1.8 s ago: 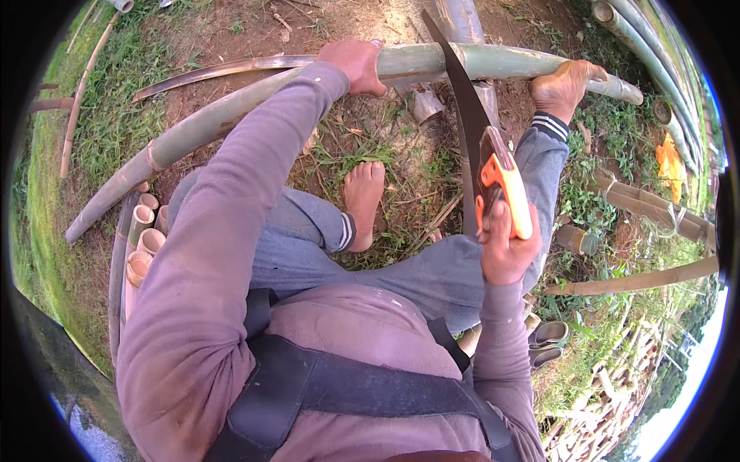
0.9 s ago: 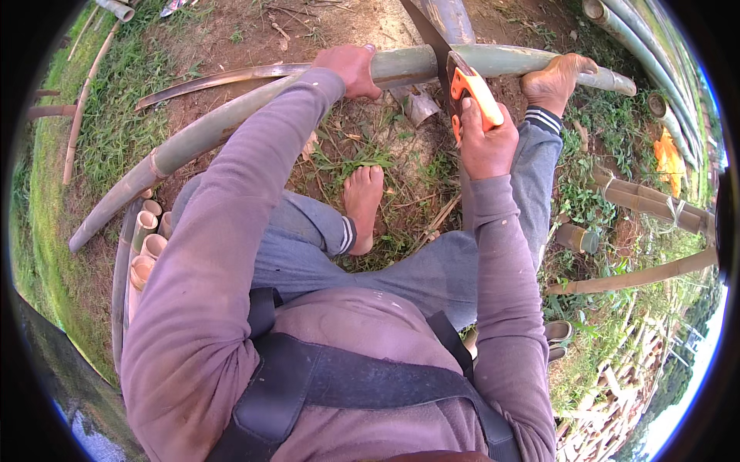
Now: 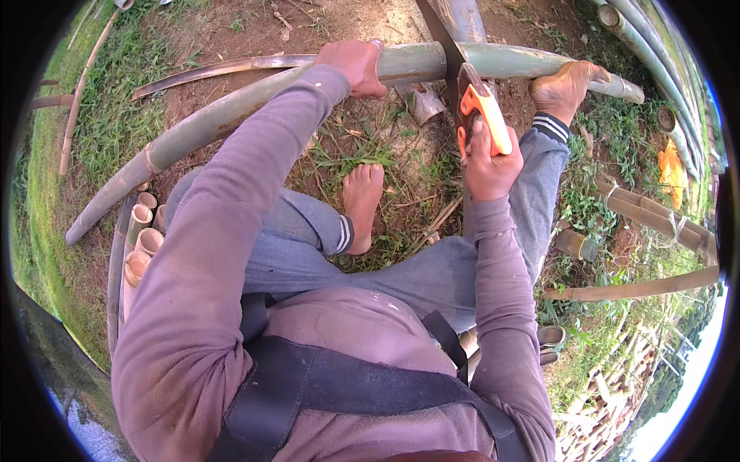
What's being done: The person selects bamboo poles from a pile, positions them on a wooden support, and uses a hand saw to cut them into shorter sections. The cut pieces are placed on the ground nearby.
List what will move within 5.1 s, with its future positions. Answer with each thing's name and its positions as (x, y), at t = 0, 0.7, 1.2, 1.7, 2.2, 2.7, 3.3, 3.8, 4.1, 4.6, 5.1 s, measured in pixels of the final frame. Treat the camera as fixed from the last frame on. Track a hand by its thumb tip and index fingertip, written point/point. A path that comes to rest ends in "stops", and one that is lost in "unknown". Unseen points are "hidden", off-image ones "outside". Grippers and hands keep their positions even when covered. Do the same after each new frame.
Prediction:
hand saw with orange handle: (465, 81) (507, 160) (508, 158) (498, 162) (492, 163) (482, 164) (466, 104) (459, 80) stops
long green bamboo pole: (260, 94) (254, 103) (251, 104) (248, 104) (251, 100) (254, 99) (257, 96) (247, 93) (236, 97) (231, 101) (248, 118)
short tan bamboo piece: hidden hidden hidden hidden hidden hidden hidden (498, 66) (498, 66) (498, 66) (443, 67)
left hand: (377, 91)/(367, 56) (376, 93)/(365, 56) (376, 91)/(366, 54) (374, 86)/(363, 57) (375, 89)/(365, 54) (388, 91)/(381, 53) (381, 87)/(373, 51) (367, 79)/(355, 43) (365, 87)/(352, 44) (368, 82)/(354, 36) (373, 118)/(367, 66)
right hand: (475, 135)/(479, 136) (547, 214)/(547, 209) (547, 215)/(544, 212) (526, 214)/(527, 215) (510, 221)/(514, 218) (500, 218)/(503, 216) (491, 160)/(496, 163) (446, 186)/(448, 175) (401, 163)/(406, 156) (458, 129)/(493, 111) (458, 157)/(495, 140)

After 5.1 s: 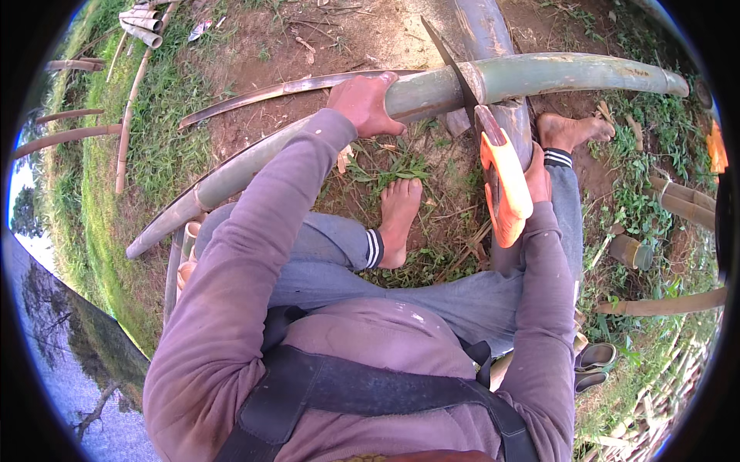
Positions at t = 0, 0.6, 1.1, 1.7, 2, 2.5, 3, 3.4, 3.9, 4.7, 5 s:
hand saw with orange handle: (482, 115) (482, 115) (482, 115) (482, 115) (482, 115) (481, 90) (473, 90) (489, 129) (491, 138) (493, 143) (477, 70)
long green bamboo pole: (283, 141) (350, 136) (350, 136) (350, 136) (350, 136) (262, 134) (258, 134) (262, 141) (254, 144) (249, 147) (254, 139)
short tan bamboo piece: (472, 69) (400, 88) (421, 91) (425, 56) (406, 50) stops
left hand: (399, 132)/(388, 79) (424, 72)/(414, 77) (449, 86)/(440, 98) (442, 47)/(429, 54) (375, 49)/(369, 34) (333, 128)/(320, 83) (331, 129)/(317, 85) (335, 136)/(322, 93) (323, 137)/(310, 92) (322, 133)/(307, 87) (330, 130)/(314, 85)
right hand: (496, 165)/(536, 143) (495, 178)/(531, 157) (496, 183)/(527, 158) (492, 144)/(526, 128) (533, 139)/(538, 130) (499, 137)/(512, 133) (499, 124)/(511, 125) (524, 181)/(533, 178) (499, 190)/(512, 185) (503, 203)/(512, 200) (492, 133)/(504, 132)

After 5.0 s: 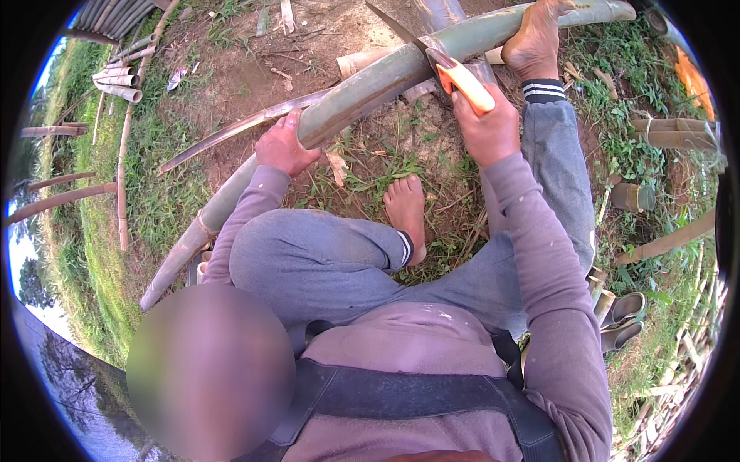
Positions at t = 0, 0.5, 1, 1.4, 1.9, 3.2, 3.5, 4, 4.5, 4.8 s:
hand saw with orange handle: (434, 58) (439, 66) (443, 72) (499, 154) (502, 161) (430, 56) (478, 131) (422, 58) (477, 122) (427, 49)
long green bamboo pole: (247, 176) (247, 177) (248, 176) (243, 185) (242, 185) (233, 186) (238, 190) (249, 173) (259, 174) (269, 153)
left hand: (317, 152)/(293, 113) (315, 151)/(294, 111) (316, 151)/(295, 112) (313, 155)/(290, 117) (311, 156)/(290, 117) (312, 152)/(290, 111) (314, 158)/(290, 118) (345, 133)/(320, 84) (384, 101)/(362, 73) (389, 95)/(370, 66)
right hand: (463, 111)/(474, 108) (468, 104)/(480, 103) (473, 109)/(482, 106) (523, 200)/(530, 192) (523, 210)/(530, 205) (448, 94)/(463, 90) (500, 178)/(509, 170) (436, 87)/(444, 94) (527, 159)/(523, 159) (452, 77)/(460, 85)

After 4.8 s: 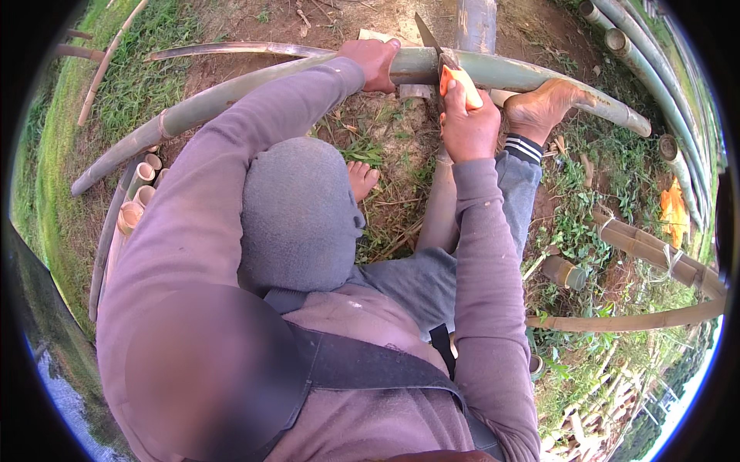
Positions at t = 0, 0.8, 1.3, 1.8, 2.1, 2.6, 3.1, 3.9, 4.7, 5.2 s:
hand saw with orange handle: (444, 60) (463, 193) (458, 189) (444, 181) (434, 68) (432, 69) (433, 68) (433, 143) stops
long green bamboo pole: (254, 84) (271, 81) (263, 81) (258, 83) (263, 76) (266, 77) (262, 75) (260, 80) (248, 82) (249, 79)
left hand: (387, 83)/(385, 51) (380, 90)/(378, 54) (379, 88)/(379, 51) (377, 86)/(373, 49) (379, 90)/(379, 46) (380, 90)/(378, 49) (381, 89)/(379, 46) (373, 90)/(372, 48) (373, 88)/(370, 44) (371, 83)/(367, 38)
right hand: (452, 93)/(455, 104) (463, 240)/(466, 240) (455, 236)/(459, 235) (440, 232)/(446, 228) (434, 112)/(441, 119) (429, 114)/(436, 121) (430, 114)/(436, 125) (428, 199)/(435, 204) stops

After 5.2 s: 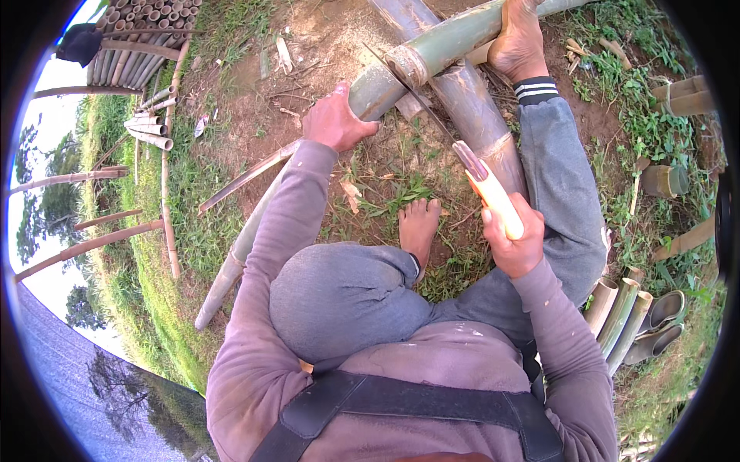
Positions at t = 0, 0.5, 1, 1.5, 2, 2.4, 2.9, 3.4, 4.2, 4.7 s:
hand saw with orange handle: (456, 144) (460, 156) (467, 163) (454, 143) (437, 161) stops
long green bamboo pole: (275, 187) (271, 192) (274, 188) (273, 190) (256, 208) (251, 269) (257, 270) (247, 256) (226, 341) (233, 351)
left hand: (375, 127)/(344, 90) (375, 129)/(342, 93) (378, 125)/(344, 85) (376, 127)/(343, 86) (360, 134)/(324, 92) (343, 208)/(304, 149) (232, 292)/(240, 268) (219, 296)/(227, 280) (247, 279)/(224, 263) (244, 311)/(231, 306)
right hand: (481, 210)/(490, 205) (484, 222)/(494, 216) (483, 224)/(493, 217) (474, 206)/(484, 204) (444, 240)/(456, 218) (402, 82)/(399, 75) outside outside (220, 222)/(229, 213) (422, 146)/(430, 135)

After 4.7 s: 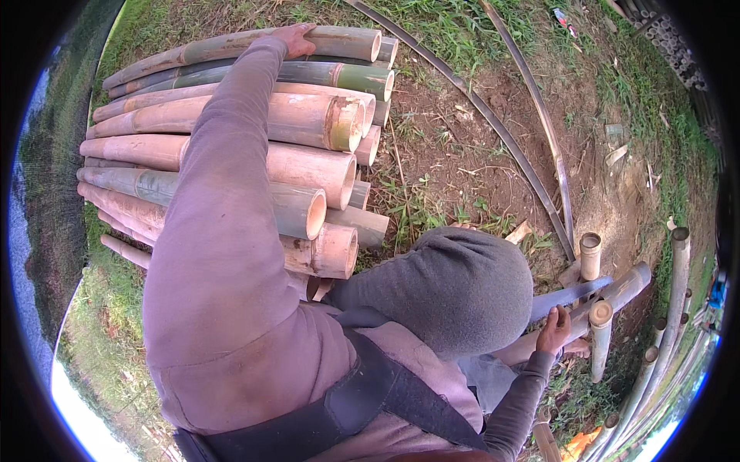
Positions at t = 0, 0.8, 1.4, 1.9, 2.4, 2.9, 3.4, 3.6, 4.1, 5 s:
long green bamboo pole: (237, 45) hidden hidden hidden (562, 197) stops
shorter green bamboo section: (600, 341) (600, 341) (602, 363) (617, 379) (590, 286) stops
split bamboo strip: (546, 121) (546, 121) (546, 121) (546, 121) (546, 121) (541, 136) (561, 85) (578, 9) (565, 269) (559, 260)
left hand: (313, 51)/(310, 24) (686, 223)/(709, 212) (588, 306)/(618, 278) (619, 261)/(630, 226) (483, 123)/(480, 113) (536, 162)/(552, 152) (563, 123)/(577, 109) (588, 70)/(593, 46) (566, 293)/(577, 293) (563, 302)/(578, 293)
right hand: (555, 309)/(555, 306) (493, 361)/(502, 361) (503, 365)/(507, 366) (502, 369)/(508, 372) (498, 366)/(506, 368) (498, 368)/(504, 370) (496, 370)/(503, 371) (501, 364)/(511, 365) (573, 349)/(593, 337) (578, 339)/(595, 327)

